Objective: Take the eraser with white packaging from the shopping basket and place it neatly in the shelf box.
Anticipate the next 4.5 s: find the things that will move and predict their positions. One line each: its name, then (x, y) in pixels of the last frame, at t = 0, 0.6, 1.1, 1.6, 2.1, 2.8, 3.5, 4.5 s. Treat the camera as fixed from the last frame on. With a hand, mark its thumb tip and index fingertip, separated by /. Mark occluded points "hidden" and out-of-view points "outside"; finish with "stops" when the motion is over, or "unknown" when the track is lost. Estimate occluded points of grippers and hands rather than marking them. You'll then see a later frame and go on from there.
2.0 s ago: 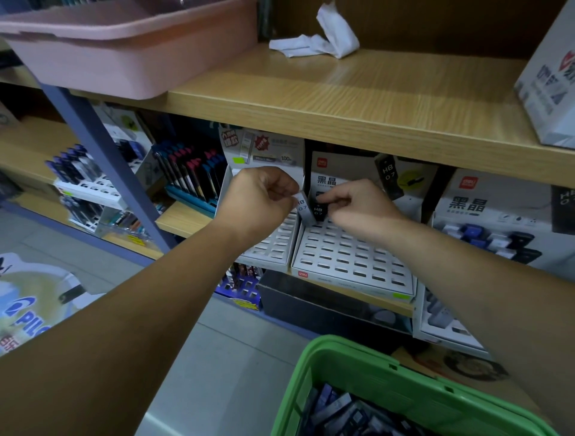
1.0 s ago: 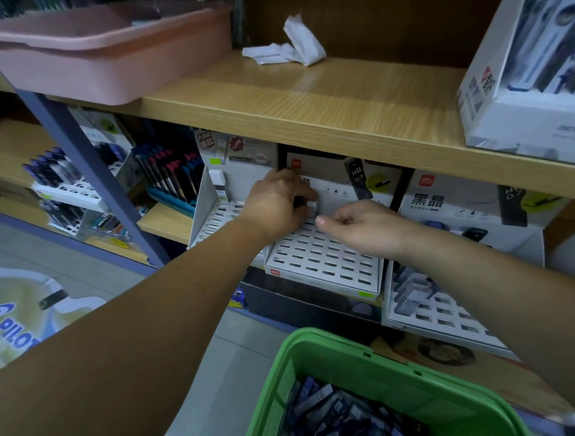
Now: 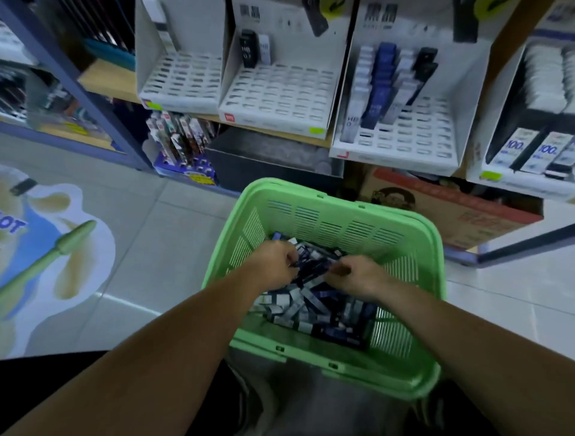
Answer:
bunch of mostly blue lead cases: hidden hidden hidden (297, 259) (298, 252) (334, 188) (336, 112) (381, 124)
black HB lead case: hidden hidden hidden hidden hidden hidden (429, 103) (436, 75)
blue HB lead case: hidden hidden hidden hidden (342, 237) (386, 143) (489, 52) (465, 50)
left hand: (295, 270)/(296, 260) (309, 283)/(281, 233) (303, 283)/(292, 265) (299, 275)/(293, 266) (313, 271)/(309, 273) (359, 234)/(362, 228) (383, 125)/(364, 140) (423, 126)/(428, 121)
right hand: (322, 278)/(333, 284) (319, 273)/(346, 262) (333, 272)/(344, 265) (333, 268)/(328, 270) (324, 232)/(329, 244) (355, 152)/(350, 165) (456, 52)/(449, 80) (437, 69)/(452, 60)

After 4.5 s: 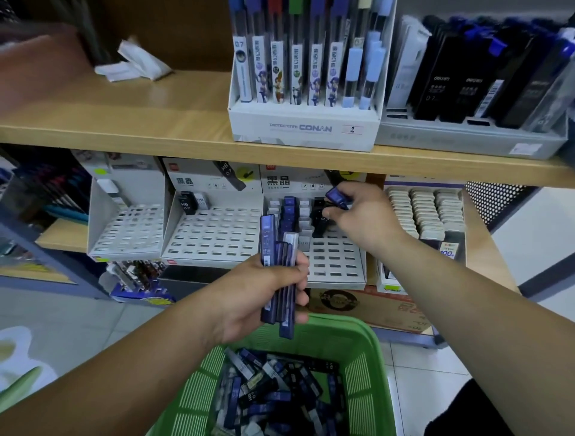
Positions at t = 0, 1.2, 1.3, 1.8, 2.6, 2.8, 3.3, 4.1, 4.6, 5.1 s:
bunch of mostly blue lead cases: (277, 274) (270, 258) (256, 254) (231, 246) (231, 257) (236, 259) (230, 261) (245, 264) (252, 269) (252, 265)
blue HB lead case: hidden (296, 266) (299, 255) (291, 246) (285, 241) (287, 244) (283, 248) stops
gray HB lead case: (290, 247) (285, 240) (272, 235) (249, 234) (246, 241) (250, 244) (250, 245) (285, 252) (309, 241) (303, 243)
blue HB lead case: (338, 199) (330, 220) (339, 214) (337, 217) (312, 211) (308, 220) (300, 227) (329, 215) (334, 219) (324, 222)
left hand: (309, 272)/(314, 267) (298, 260)/(303, 258) (286, 255)/(289, 254) (268, 262)/(268, 252) (261, 255)/(264, 256) (263, 264)/(263, 265) (258, 269)/(260, 260) (280, 265)/(289, 260) (275, 271)/(279, 276) (276, 269)/(275, 267)
right hand: (324, 210)/(330, 207) (310, 233)/(310, 238) (319, 230)/(318, 235) (315, 224)/(312, 231) (301, 220)/(299, 220) (297, 230)/(294, 226) (291, 238)/(290, 233) (303, 240)/(293, 226) (315, 229)/(319, 228) (306, 232)/(308, 227)

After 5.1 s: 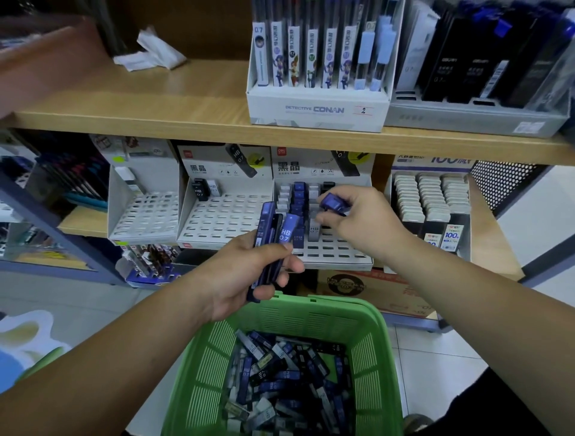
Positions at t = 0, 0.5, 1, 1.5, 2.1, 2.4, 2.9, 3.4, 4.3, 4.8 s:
bunch of mostly blue lead cases: (268, 245) (265, 240) (252, 252) (253, 253) (285, 234) (298, 224) hidden hidden hidden hidden
blue HB lead case: (287, 236) (318, 228) (301, 237) (296, 241) hidden hidden hidden hidden (293, 236) (293, 236)
black HB lead case: hidden hidden (266, 242) (269, 241) (350, 201) (338, 210) (329, 215) (331, 215) stops
blue HB lead case: hidden hidden hidden hidden hidden hidden (306, 231) (315, 226) (352, 192) (349, 196)
blue HB lead case: hidden hidden hidden hidden hidden hidden (286, 239) (290, 230) (309, 253) (314, 250)
blue HB lead case: (335, 205) (356, 195) (315, 217) (312, 229) (386, 178) (360, 183) (347, 191) (357, 190) (373, 178) (356, 179)
left hand: (290, 247)/(289, 247) (291, 236)/(289, 241) (279, 252)/(272, 260) (277, 256)/(282, 250) (309, 230)/(305, 238) (315, 221)/(310, 247) (306, 233)/(299, 244) (310, 220)/(316, 233) (324, 250)/(324, 253) (325, 254)/(325, 262)
right hand: (318, 215)/(319, 210) (332, 209)/(334, 203) (304, 229)/(317, 225) (300, 239)/(306, 241) (361, 188)/(358, 180) (340, 194)/(350, 184) (331, 201)/(335, 199) (330, 210)/(326, 198) (360, 185)/(359, 183) (358, 183)/(355, 181)

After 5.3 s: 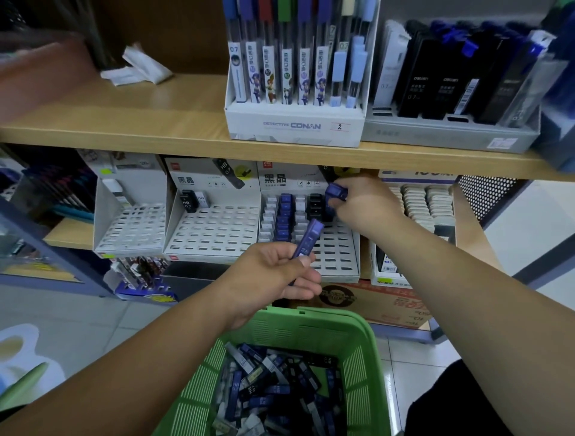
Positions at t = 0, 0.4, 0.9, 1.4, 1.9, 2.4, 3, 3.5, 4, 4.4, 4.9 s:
blue HB lead case: (306, 243) (320, 226) (336, 208) (332, 215) stops
blue HB lead case: (336, 191) (363, 190) (357, 185) (343, 187) (338, 187) (350, 189) (341, 217) (328, 230) (330, 229) (285, 242) (215, 199)
white HB lead case: hidden hidden hidden hidden hidden (354, 221) (310, 235) (269, 225) (282, 235) (258, 241) (168, 233)
left hand: (309, 259)/(314, 262) (316, 229)/(325, 238) (315, 268)/(316, 266) (308, 271)/(311, 269) (306, 273)/(311, 266) (328, 261)/(321, 266) (317, 255)/(315, 250) (271, 232)/(287, 248) (288, 243)/(280, 214) (255, 243)/(256, 244) (165, 237)/(154, 238)
right hand: (333, 200)/(334, 200) (341, 210)/(326, 204) (340, 197)/(346, 194) (332, 196)/(333, 191) (332, 196)/(333, 193) (335, 182)/(332, 200) (337, 196)/(322, 211) (320, 221)/(321, 218) (337, 226)/(334, 228) (286, 237)/(287, 233) (208, 193)/(196, 187)

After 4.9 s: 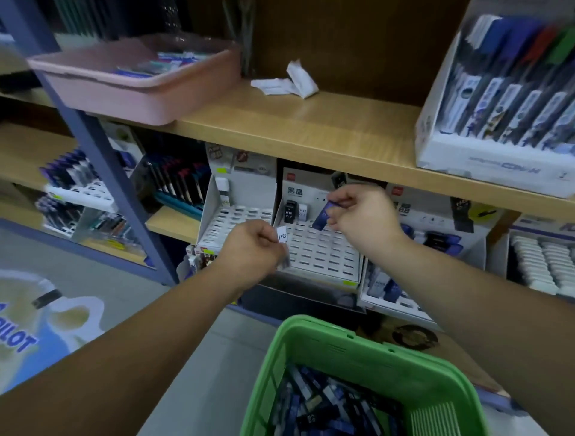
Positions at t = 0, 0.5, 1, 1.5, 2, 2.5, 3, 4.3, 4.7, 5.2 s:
blue HB lead case: (323, 216) (316, 212) (313, 214) stops
white HB lead case: (283, 243) (284, 224) (298, 211) (299, 214) stops
left hand: (283, 247)/(276, 247) (282, 221)/(278, 210) (293, 213)/(295, 207) (294, 208)/(300, 205) (319, 255)/(322, 249) (354, 352)/(360, 353) outside/(316, 421) (334, 431)/(315, 390) (340, 432)/(318, 392) (335, 416)/(327, 399)
right hand: (331, 211)/(327, 204) (321, 210)/(318, 212) (316, 208)/(312, 209) (312, 222)/(314, 212) (329, 306)/(346, 317) (366, 386)/(378, 395) outside/(375, 423) (373, 432)/(373, 423) (365, 425)/(368, 428) (369, 414)/(374, 425)

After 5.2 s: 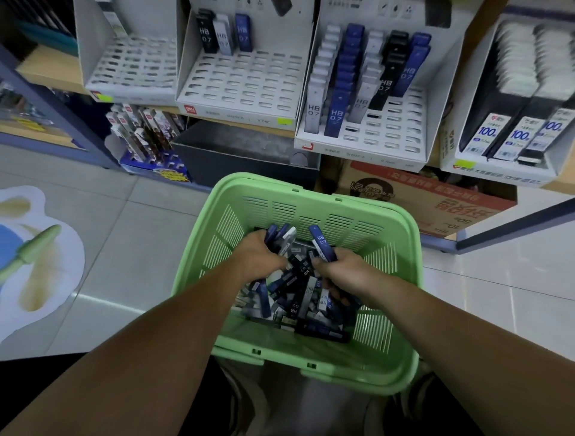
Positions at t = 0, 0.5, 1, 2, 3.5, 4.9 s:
bunch of blue and white lead cases: (279, 245) (270, 240) (275, 221) (303, 195) (281, 160) (48, 34)
small bunch of blue and gray lead cases: (324, 250) (322, 240) (322, 224) (412, 166) (401, 166) outside
white lead case with yellow label: hidden hidden (296, 251) (365, 220) (345, 128) outside
left hand: (285, 264)/(277, 252) (292, 260)/(278, 241) (311, 233)/(303, 228) (341, 223)/(326, 207) (326, 152)/(325, 151) (92, 62)/(75, 54)
right hand: (315, 259)/(319, 267) (312, 252)/(320, 259) (304, 239)/(302, 246) (396, 182)/(389, 190) (362, 161)/(372, 165) outside

